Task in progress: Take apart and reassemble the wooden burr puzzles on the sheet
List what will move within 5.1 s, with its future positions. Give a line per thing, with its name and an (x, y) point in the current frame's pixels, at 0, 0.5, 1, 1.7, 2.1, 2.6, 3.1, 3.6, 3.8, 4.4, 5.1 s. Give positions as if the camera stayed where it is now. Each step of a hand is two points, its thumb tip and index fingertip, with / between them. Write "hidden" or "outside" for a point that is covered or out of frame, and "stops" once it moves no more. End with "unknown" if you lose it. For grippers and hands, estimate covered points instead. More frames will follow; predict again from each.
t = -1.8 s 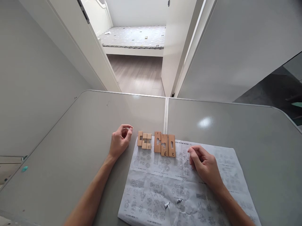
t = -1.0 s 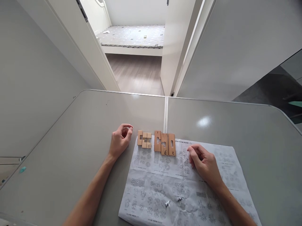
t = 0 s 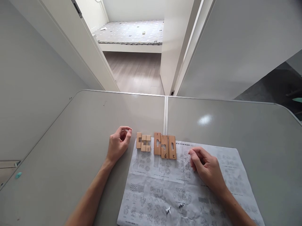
notched wooden block marked 1: (139, 141) (139, 141) (139, 141) (139, 146) (139, 147) (141, 151) hidden hidden hidden (159, 167) (161, 159)
notched wooden block marked 2: (143, 143) (143, 143) (143, 143) (143, 146) (144, 146) (147, 150) (166, 173) (167, 176) (167, 176) (169, 171) (169, 171)
notched wooden block marked 3: (148, 143) (148, 143) (148, 143) (148, 144) (148, 144) (152, 149) (173, 174) (173, 176) (172, 176) (172, 176) (173, 174)
left hand: (131, 131)/(131, 133) (129, 130)/(128, 132) (149, 154)/(142, 131) (150, 152)/(147, 136) (149, 151)/(147, 137) (154, 158)/(150, 142) (176, 189)/(174, 166) (176, 194)/(173, 168) (176, 195)/(174, 169) (162, 187)/(163, 156) (162, 173)/(161, 146)
right hand: (190, 152)/(190, 159) (190, 151)/(190, 159) (190, 151)/(189, 159) (189, 151)/(189, 159) (189, 151)/(188, 159) (189, 151)/(189, 159) (189, 151)/(189, 159) (189, 151)/(189, 158) (189, 151)/(189, 159) (180, 171)/(181, 168) (176, 183)/(173, 164)

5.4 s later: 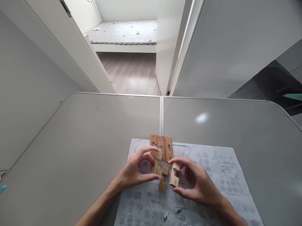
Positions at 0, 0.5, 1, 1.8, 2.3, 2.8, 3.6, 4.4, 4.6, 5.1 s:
notched wooden block marked 1: (158, 165) (165, 170) (165, 170) (166, 173) (168, 176) (168, 178) (168, 182) (168, 184) stops
notched wooden block marked 3: (175, 175) (184, 163) (178, 165) (169, 171) (171, 172) (171, 173) (172, 175) stops
left hand: (160, 179)/(158, 152) (168, 186)/(166, 159) (167, 186)/(166, 159) (167, 188)/(167, 160) (171, 192)/(169, 165) (171, 194)/(170, 169) (172, 197)/(172, 174) (172, 197)/(173, 175) (172, 198)/(175, 175) (173, 201)/(172, 171)
right hand: (173, 186)/(172, 164) (181, 167)/(177, 162) (179, 169)/(172, 167) (172, 178)/(175, 177) (172, 179)/(178, 182) (173, 179)/(180, 185) (172, 181)/(170, 172) (174, 177)/(171, 174) (174, 178)/(173, 176) (174, 182)/(173, 175)

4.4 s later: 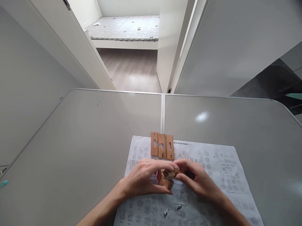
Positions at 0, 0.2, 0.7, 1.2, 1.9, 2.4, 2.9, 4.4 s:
left hand: (172, 193)/(174, 172) (172, 195)/(175, 172) (173, 198)/(173, 168) (173, 197)/(176, 172) (173, 199)/(173, 169) (177, 206)/(177, 174) (174, 198)/(171, 160) (166, 171)/(170, 168)
right hand: (174, 174)/(172, 171) (175, 175)/(173, 173) (174, 179)/(173, 172) (174, 178)/(177, 174) (177, 175)/(174, 172) (179, 178)/(175, 176) (178, 171)/(175, 173) (174, 172)/(172, 173)

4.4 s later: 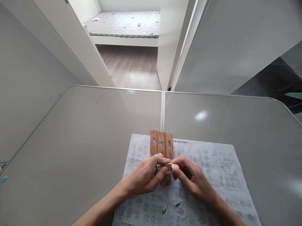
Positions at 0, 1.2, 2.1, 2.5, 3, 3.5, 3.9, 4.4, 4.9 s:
notched wooden block marked 1: (168, 175) (169, 173) (157, 154) (159, 156) (163, 161) (164, 164) (167, 169) (169, 175) (169, 175)
notched wooden block marked 2: hidden hidden (166, 178) (178, 166) (176, 170) (177, 174) (177, 176) stops
notched wooden block marked 3: (169, 168) (168, 167) (156, 149) (158, 150) (163, 155) (164, 158) (168, 162) (170, 169) (170, 169)
left hand: (165, 169)/(169, 165) (175, 192)/(172, 160) (166, 167)/(156, 144) (167, 168)/(158, 144) (170, 177)/(164, 149) (171, 179)/(166, 151) (172, 183)/(170, 156) (173, 179)/(173, 166) (173, 181)/(173, 165)
right hand: (173, 169)/(171, 171) (175, 165)/(173, 167) (165, 185)/(166, 164) (176, 177)/(172, 152) (178, 183)/(170, 155) (178, 188)/(170, 157) (180, 193)/(169, 163) (177, 189)/(170, 161) (172, 188)/(172, 162)

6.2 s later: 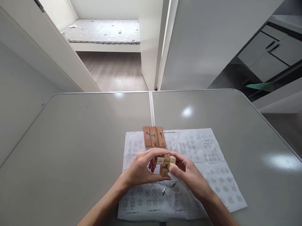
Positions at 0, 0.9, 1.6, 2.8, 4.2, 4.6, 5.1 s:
notched wooden block marked 1: (165, 166) (225, 202) (199, 197) (206, 144) (207, 147) stops
notched wooden block marked 2: (171, 166) (228, 202) (202, 197) (206, 144) (207, 148) stops
notched wooden block marked 3: (166, 161) (226, 194) (196, 194) (205, 144) (207, 148) stops
flat wooden slat with C-shaped cutout, marked 1: (147, 136) (147, 136) (147, 136) (148, 136) hidden (163, 177) (162, 171)
flat notched wooden slat marked 3: (154, 137) (154, 137) (154, 137) (154, 136) (171, 177) stops
flat wooden slat with oval slot, marked 2: (161, 137) (161, 137) (161, 137) (161, 137) (180, 177) (178, 174) (179, 174)
left hand: (171, 182)/(170, 155) (227, 220)/(221, 179) (205, 220)/(198, 179) (161, 148)/(156, 130) (182, 193)/(185, 164) (169, 185)/(170, 164) (164, 176)/(161, 173)
right hand: (168, 167)/(161, 155) (246, 196)/(208, 175) (210, 192)/(201, 203) (206, 140)/(205, 150) (189, 175)/(188, 178) (178, 181)/(183, 175) (178, 177)/(182, 175)

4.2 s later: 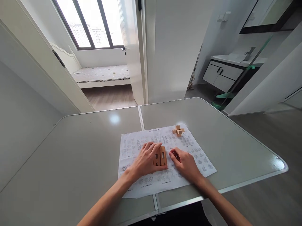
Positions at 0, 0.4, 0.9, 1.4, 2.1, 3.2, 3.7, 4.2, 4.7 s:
flat wooden slat with C-shaped cutout, marked 1: hidden (150, 156) (149, 151) stops
flat wooden slat with oval slot, marked 2: (163, 156) (163, 156) (164, 157) (165, 152) (169, 151) (165, 148) (162, 149) (162, 149) (165, 148)
left hand: (167, 169)/(164, 144) (157, 165)/(154, 147) (152, 157)/(149, 155) (153, 164)/(153, 158) (157, 159)/(156, 157) (155, 154)/(156, 159) (155, 154)/(156, 159) (156, 154)/(157, 159) (156, 157)/(153, 166)
right hand: (169, 153)/(171, 158) (163, 160)/(167, 157) (163, 158)/(167, 158) (167, 156)/(167, 159) (170, 155)/(168, 158) (168, 159)/(166, 146) (166, 161)/(164, 146) (167, 160)/(165, 146) (169, 159)/(166, 146)

